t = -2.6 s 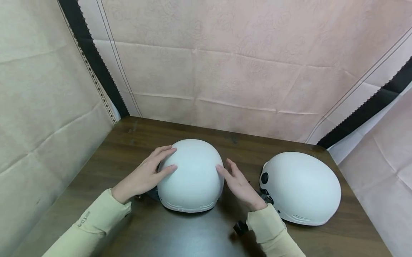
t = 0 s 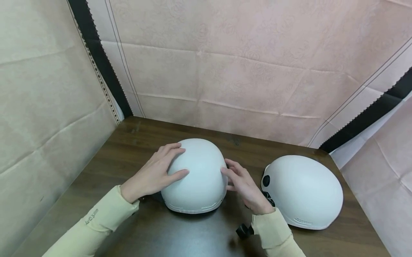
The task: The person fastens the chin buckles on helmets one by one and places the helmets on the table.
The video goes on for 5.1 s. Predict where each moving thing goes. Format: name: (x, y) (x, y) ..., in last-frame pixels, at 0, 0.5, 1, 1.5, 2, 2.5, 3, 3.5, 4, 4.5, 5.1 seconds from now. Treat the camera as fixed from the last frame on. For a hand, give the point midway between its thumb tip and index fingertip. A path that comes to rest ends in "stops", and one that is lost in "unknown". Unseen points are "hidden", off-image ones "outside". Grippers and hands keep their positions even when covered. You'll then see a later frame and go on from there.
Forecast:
left hand: (185, 162) (187, 162) (188, 162) (188, 162) (190, 163) (191, 162) (191, 161) (194, 163) stops

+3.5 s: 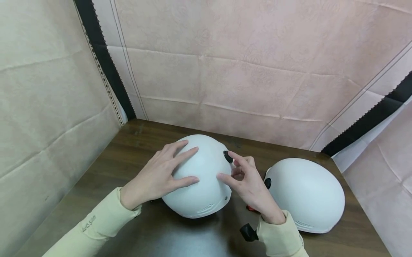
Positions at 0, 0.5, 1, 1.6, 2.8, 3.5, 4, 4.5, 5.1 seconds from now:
right hand: (221, 163) (224, 163) (223, 162) (223, 163) (224, 163) (217, 163) (215, 165) (212, 165) (204, 165)

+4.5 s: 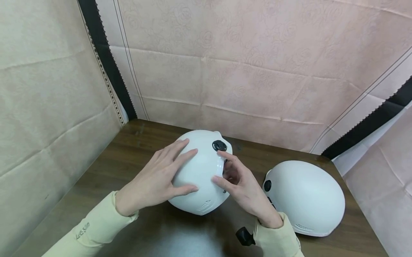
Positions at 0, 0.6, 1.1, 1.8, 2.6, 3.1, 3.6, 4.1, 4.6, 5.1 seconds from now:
white helmet with chin strap: (199, 172) (192, 172) (191, 173) (190, 171) (186, 170) (183, 169) (176, 168) (172, 169) (171, 169) (169, 166)
left hand: (195, 170) (197, 170) (205, 171) (207, 171) (201, 167) (196, 165) (184, 162) (177, 161) (176, 160) (167, 153)
right hand: (213, 166) (204, 166) (203, 165) (216, 159) (210, 171) (210, 172) (205, 167) (202, 175) (199, 178) (196, 179)

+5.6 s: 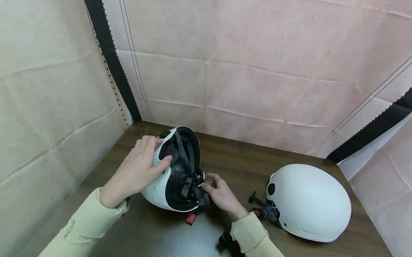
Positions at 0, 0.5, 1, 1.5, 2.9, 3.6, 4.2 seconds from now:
white helmet with chin strap: (173, 170) (177, 168) (185, 170) (198, 173) stops
left hand: (164, 149) (154, 149) (160, 149) (170, 162) (213, 177) (222, 182) (224, 179)
right hand: (203, 179) (210, 175) (219, 173) (232, 166) (239, 162) (237, 162) (236, 165)

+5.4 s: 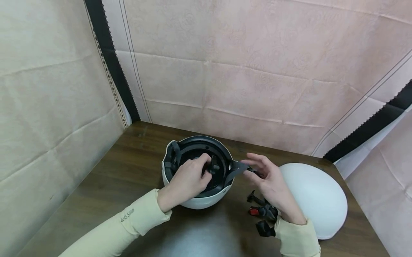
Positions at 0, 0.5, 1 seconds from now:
white helmet with chin strap: (198, 172) (199, 172) (213, 180)
left hand: (209, 169) (203, 155) (181, 131)
right hand: (244, 163) (261, 158) (279, 151)

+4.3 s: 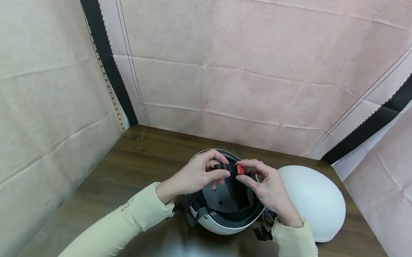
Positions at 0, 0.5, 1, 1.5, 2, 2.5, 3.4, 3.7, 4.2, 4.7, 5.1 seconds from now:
left hand: (226, 169) (228, 170) (228, 172) (228, 173) (231, 174) (233, 174) (228, 172) (224, 170) (201, 161) (191, 165) (194, 168)
right hand: (236, 170) (235, 171) (234, 173) (234, 174) (236, 174) (235, 175) (232, 174) (231, 175) (238, 175) (255, 168) (262, 174)

